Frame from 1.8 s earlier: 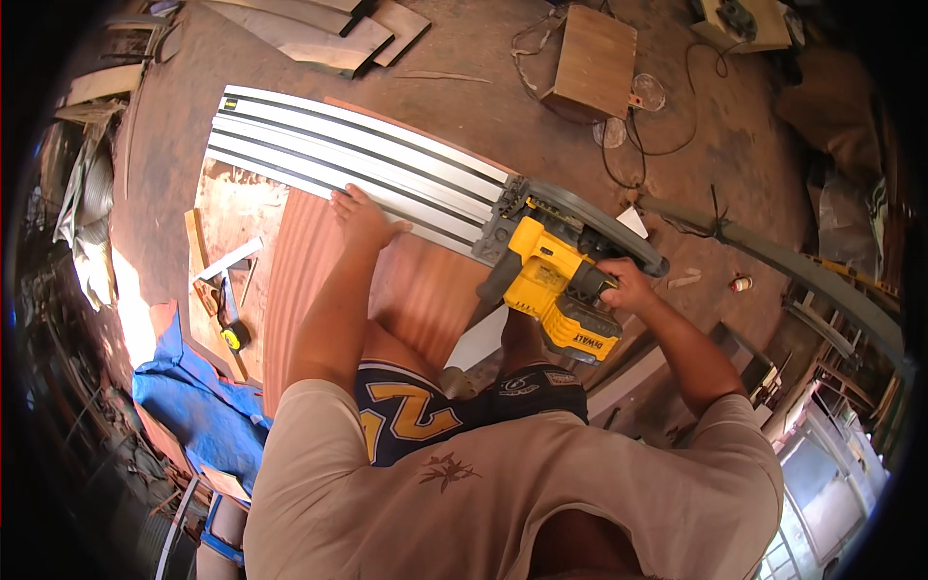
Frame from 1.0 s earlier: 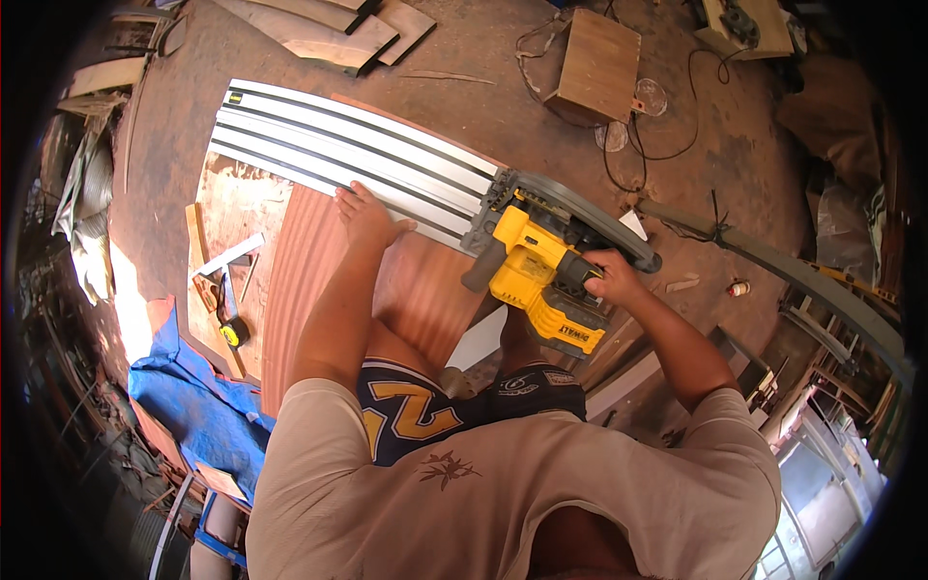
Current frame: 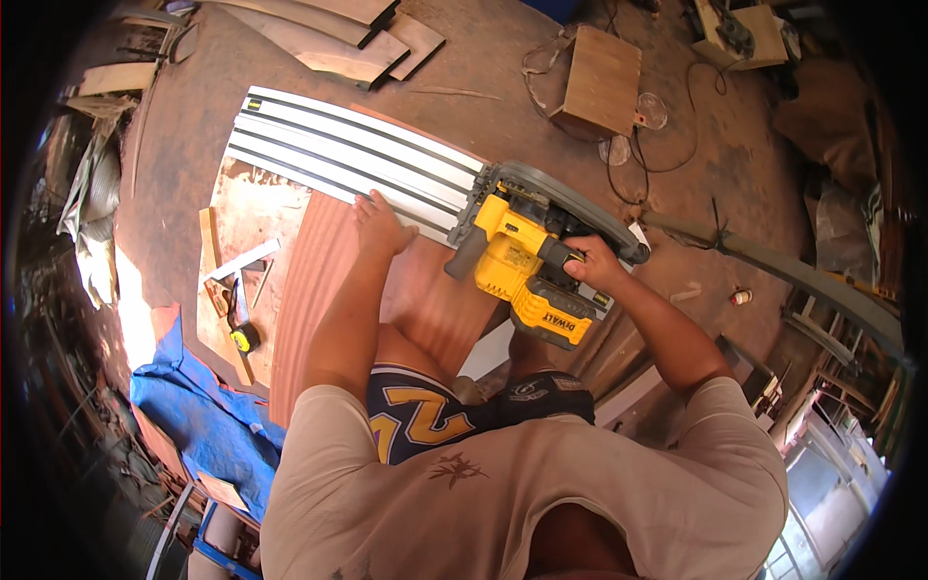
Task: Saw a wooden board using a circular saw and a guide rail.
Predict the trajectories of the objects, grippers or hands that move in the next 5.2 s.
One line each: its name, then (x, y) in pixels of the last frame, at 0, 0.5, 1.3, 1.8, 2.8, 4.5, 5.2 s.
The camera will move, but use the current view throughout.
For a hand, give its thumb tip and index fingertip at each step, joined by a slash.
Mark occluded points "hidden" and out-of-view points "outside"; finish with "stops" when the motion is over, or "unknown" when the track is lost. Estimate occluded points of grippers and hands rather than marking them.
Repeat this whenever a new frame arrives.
yellow and black DeWalt circular saw: (538, 249) (538, 245) (541, 240) (541, 241) (554, 254) (435, 194) (434, 203)
left hand: (412, 229)/(368, 192) (393, 226)/(380, 195) (398, 296)/(342, 266) (430, 324)/(354, 291) unknown
right hand: (562, 268)/(565, 259) (564, 262)/(562, 251) (574, 251)/(569, 248) (583, 249)/(576, 250) (592, 246)/(582, 250) (452, 194)/(442, 177) (459, 186)/(457, 184)

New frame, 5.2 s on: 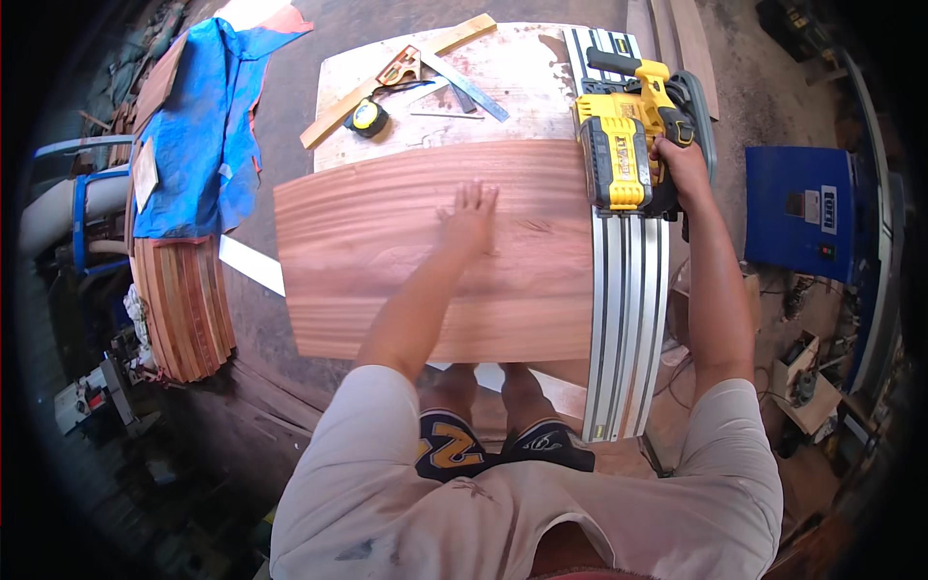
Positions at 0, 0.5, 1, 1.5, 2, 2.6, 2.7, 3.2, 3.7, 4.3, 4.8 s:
yellow and black DeWalt circular saw: (638, 135) (641, 135) (621, 121) (523, 37) (503, 48) (508, 61) (508, 61) (502, 59) (489, 52) (493, 58) (493, 58)
aluminium guide rail with black stripes: (631, 232) (631, 232) (631, 232) (631, 232) (631, 232) (631, 232) (631, 232) (631, 232) (631, 232) (633, 204) (618, 239)
left hand: (494, 249)/(489, 185) (469, 248)/(451, 183) (473, 250)/(454, 183) unknown
right hand: (657, 141)/(653, 143) (664, 153)/(662, 151) (646, 137)/(648, 136) (546, 39)/(550, 38) (522, 54)/(525, 54) (528, 71)/(528, 70) (529, 71)/(529, 70) (522, 64)/(526, 62) (516, 47)/(518, 45) (576, 145)/(608, 127) (650, 334)/(648, 349)

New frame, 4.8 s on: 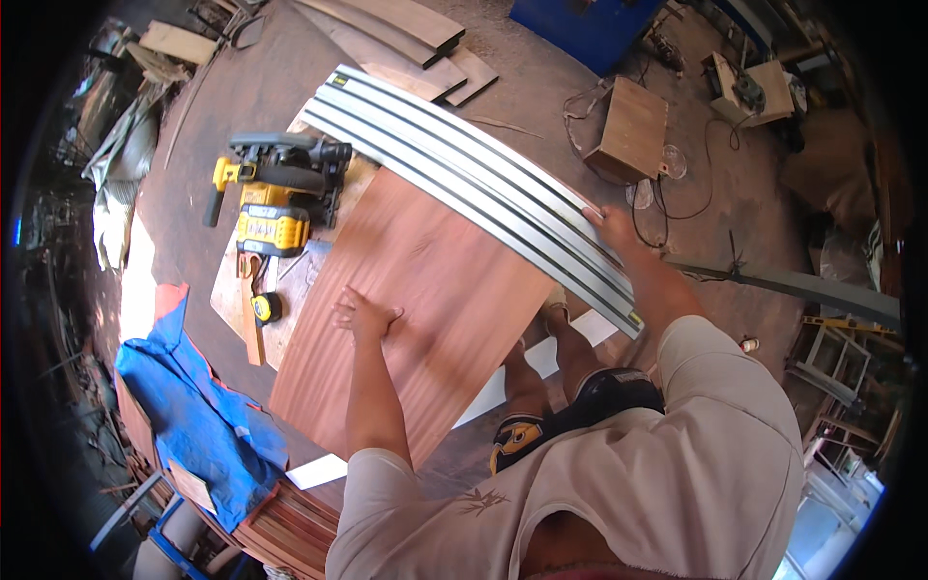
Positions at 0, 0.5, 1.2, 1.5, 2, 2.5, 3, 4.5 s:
aluminium guide rail with black stripes: (493, 184) (629, 200) (727, 274) (726, 278) (721, 276) (713, 268) stops
left hand: (397, 312)/(343, 287) (480, 332)/(441, 310) (527, 305)/(477, 279) unknown
right hand: (586, 210)/(601, 220) (718, 230)/(721, 245) (747, 243)/(755, 245) (747, 246)/(752, 246) (750, 252)/(755, 250) (730, 242)/(737, 232) (509, 169)/(508, 175) (465, 179)/(471, 142)

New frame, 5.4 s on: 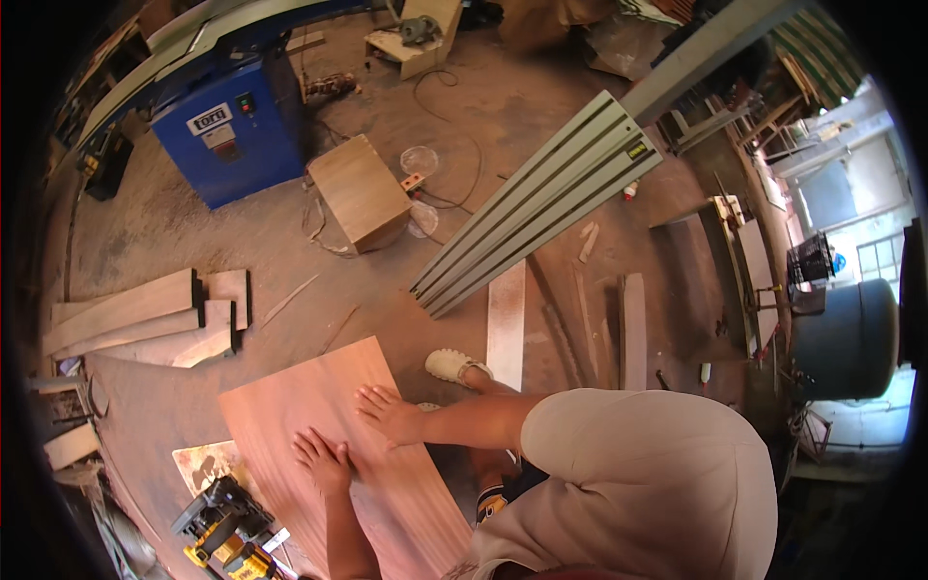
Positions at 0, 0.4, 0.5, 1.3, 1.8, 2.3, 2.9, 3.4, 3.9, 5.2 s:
left hand: (342, 443)/(305, 429) (303, 385)/(278, 363) (291, 383)/(267, 363) (363, 364)/(350, 339) (248, 386)/(227, 384) (373, 346)/(362, 343) (350, 357)/(339, 358) (361, 350)/(357, 349) (293, 376)/(292, 372) (233, 389)/(234, 392)
right hand: (390, 448)/(359, 409) (381, 439)/(356, 408) (376, 431)/(355, 408) (392, 448)/(358, 407) (388, 449)/(353, 411) (346, 418)/(344, 401) (357, 430)/(340, 416) unknown

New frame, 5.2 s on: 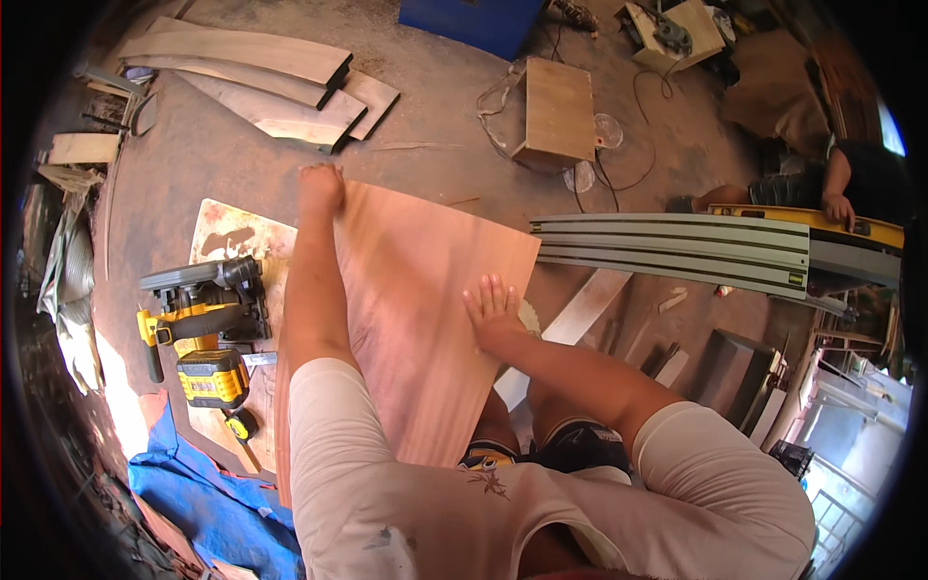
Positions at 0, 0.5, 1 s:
left hand: (341, 170)/(333, 174) (509, 238)/(497, 231) (411, 318)/(369, 308)
right hand: (476, 346)/(469, 292) (471, 326)/(461, 294) (487, 303)/(494, 260)

